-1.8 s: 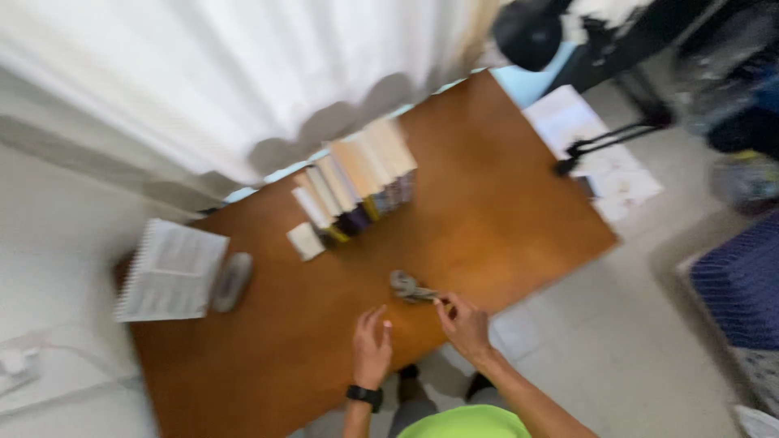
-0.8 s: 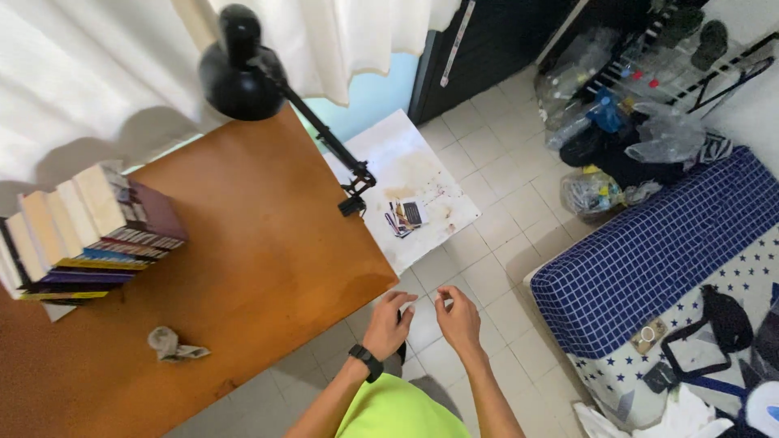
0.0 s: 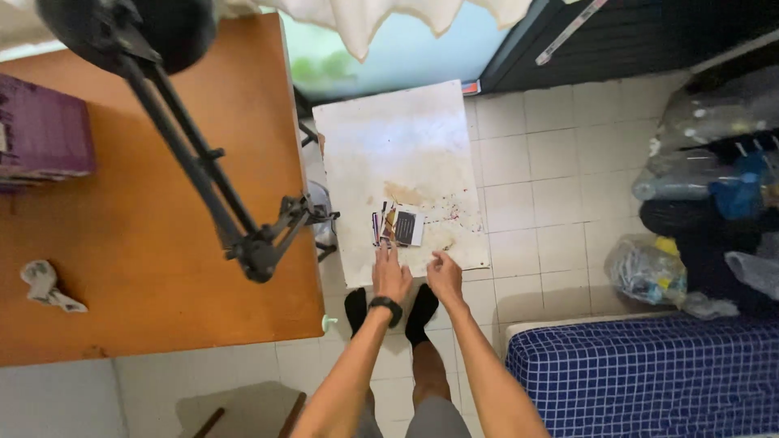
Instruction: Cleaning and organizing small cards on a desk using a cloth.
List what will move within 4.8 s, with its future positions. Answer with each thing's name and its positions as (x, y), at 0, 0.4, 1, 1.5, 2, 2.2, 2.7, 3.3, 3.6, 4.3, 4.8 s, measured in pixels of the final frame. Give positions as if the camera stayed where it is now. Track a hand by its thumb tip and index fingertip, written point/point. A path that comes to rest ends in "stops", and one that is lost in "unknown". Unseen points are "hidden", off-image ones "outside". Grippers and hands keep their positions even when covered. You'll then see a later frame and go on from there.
gray cleaning cloth: (47, 287) (47, 287) (47, 287) (47, 287) (47, 287) (47, 287) (47, 287) (47, 287) (37, 280) outside outside
white card with a cartoon fox: hidden hidden hidden (451, 221) (460, 222) (443, 242) (234, 394) outside outside outside outside
dark gray text card with white band: (408, 227) (413, 222) (435, 223) (432, 223) stops
left hand: (404, 267)/(391, 241) (404, 250)/(392, 220) (408, 249)/(401, 219) (414, 252)/(415, 223) (415, 256)/(411, 232) (406, 262)/(401, 247) (217, 389)/(240, 380) outside outside outside outside
right hand: (430, 261)/(433, 253) (417, 231)/(427, 223) (437, 225)/(447, 225) (449, 220)/(444, 226) (465, 226)/(467, 227) (451, 247)/(449, 249) (246, 398)/(252, 383) outside outside outside outside

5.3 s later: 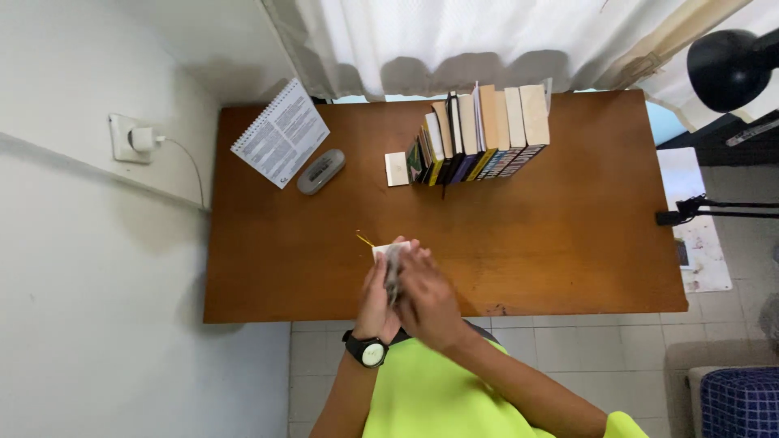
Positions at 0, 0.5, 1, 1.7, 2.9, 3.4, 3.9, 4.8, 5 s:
gray cleaning cloth: (393, 273) (429, 275) (446, 255) (457, 260) (441, 256) (449, 259) (457, 263) stops
white card with a cartoon fox: (388, 260) (424, 260) (437, 269) (442, 245) (417, 257) (413, 241) (408, 184) (412, 167) (412, 168)
left hand: (376, 254)/(404, 238) (426, 246)/(435, 228) (423, 245)/(458, 228) (448, 252)/(435, 227) (411, 251)/(415, 254) (407, 230)/(404, 232) (393, 192)/(398, 185) (401, 165)/(410, 164) (396, 165)/(408, 165)
right hand: (407, 292)/(400, 269) (445, 289)/(442, 269) (465, 272)/(460, 256) (472, 276)/(473, 253) (455, 271)/(444, 249) (426, 232)/(431, 214) (409, 183)/(410, 176) (408, 174)/(412, 168) (409, 176)/(414, 169)

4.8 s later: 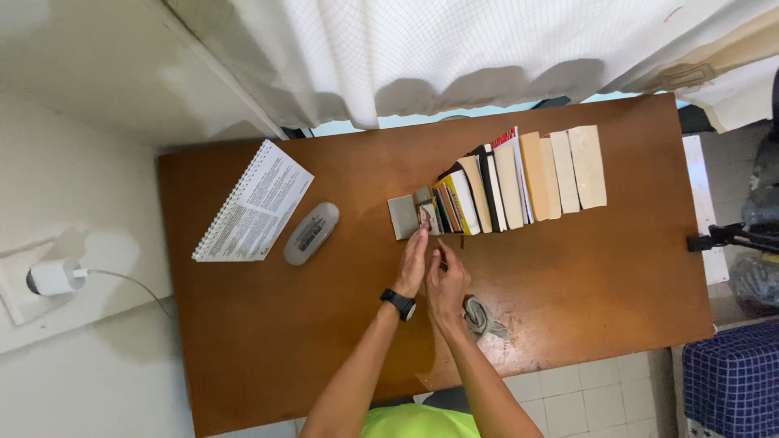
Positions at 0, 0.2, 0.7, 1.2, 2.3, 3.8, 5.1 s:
black card with gold numerals: hidden hidden hidden hidden hidden (679, 233) outside
left hand: (422, 232)/(428, 219) (418, 235)/(426, 223) (440, 290)/(440, 276) (601, 386)/(596, 372) outside (691, 274)/(683, 249) (778, 298)/outside
right hand: (438, 252)/(440, 240) (440, 255)/(443, 243) (482, 299)/(484, 285) (668, 423)/(665, 410) outside (683, 238)/(678, 225) outside

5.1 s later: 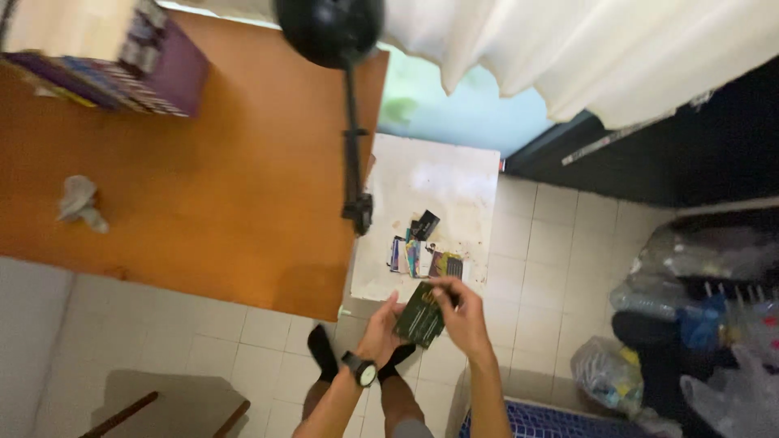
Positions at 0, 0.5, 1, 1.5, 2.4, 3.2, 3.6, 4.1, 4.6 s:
gray cleaning cloth: (82, 202) (82, 202) (82, 202) (76, 200) outside outside outside outside outside
black card with gold numerals: (421, 314) (209, 384) outside outside outside outside outside outside outside
left hand: (395, 295)/(423, 308) (220, 367)/(245, 357) outside outside outside outside outside outside outside
right hand: (435, 291)/(431, 284) (200, 358)/(194, 343) (33, 330)/(35, 316) (47, 231)/(38, 209) outside outside outside outside outside

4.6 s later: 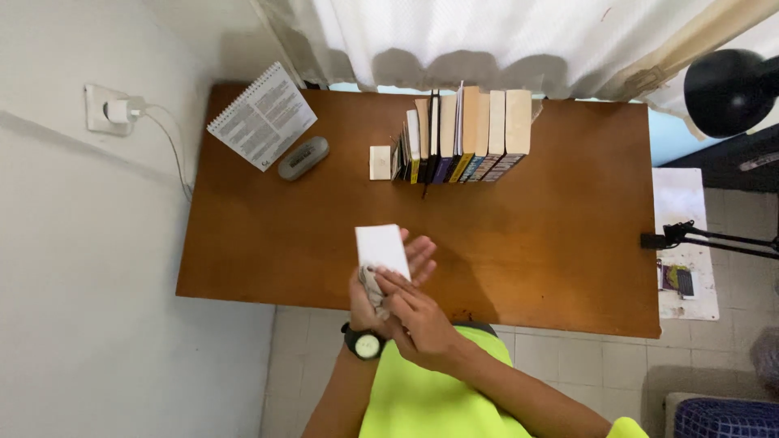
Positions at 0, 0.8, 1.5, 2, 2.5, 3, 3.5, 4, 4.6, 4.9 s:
gray cleaning cloth: (374, 290) (402, 241) (445, 235) (430, 245) (433, 251) (435, 258) stops
black card with gold numerals: (382, 254) (410, 250) (414, 249) (382, 248) (375, 221) (377, 154) (388, 147) (392, 150) hidden hidden
left hand: (366, 252)/(405, 231) (386, 257)/(398, 243) (394, 249)/(402, 242) (363, 251)/(368, 244) (363, 218)/(370, 215) (359, 170)/(362, 162) (386, 161)/(395, 161) (382, 160)/(389, 159) (409, 236)/(412, 233) (509, 315)/(512, 307)
right hand: (391, 314)/(388, 306) (416, 274)/(401, 253) (452, 259)/(441, 237) (440, 266)/(425, 246) (391, 222)/(395, 209) (382, 170)/(384, 175) (386, 155)/(391, 155) (390, 165)/(395, 166) (448, 239)/(451, 232) (545, 337)/(548, 333)

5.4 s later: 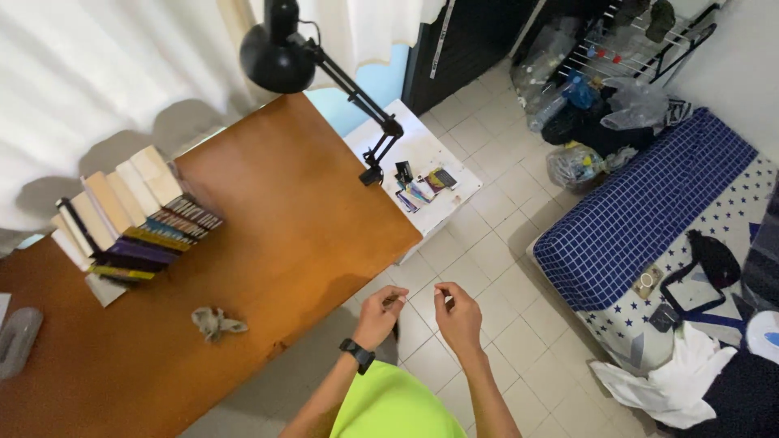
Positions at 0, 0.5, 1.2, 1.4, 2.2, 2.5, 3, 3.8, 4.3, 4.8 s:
yellow-green patterned card: (435, 180) (435, 180) (435, 180) (437, 169) (441, 135) stops
left hand: (402, 298)/(404, 293) (456, 216)/(455, 215) (441, 191)/(422, 186) (435, 193)/(418, 181) (441, 194)/(427, 180) (431, 202)/(416, 192) (431, 202)/(415, 191) (425, 183)/(417, 191) (419, 184)/(422, 188) (419, 188)/(420, 195)
right hand: (438, 291)/(437, 287) (477, 213)/(476, 211) (451, 180)/(445, 174) (439, 177)/(429, 164) (413, 171)/(418, 157) (422, 183)/(421, 166) (425, 179)/(423, 167) (428, 176)/(426, 166) (428, 177)/(425, 170) (432, 178)/(429, 173)

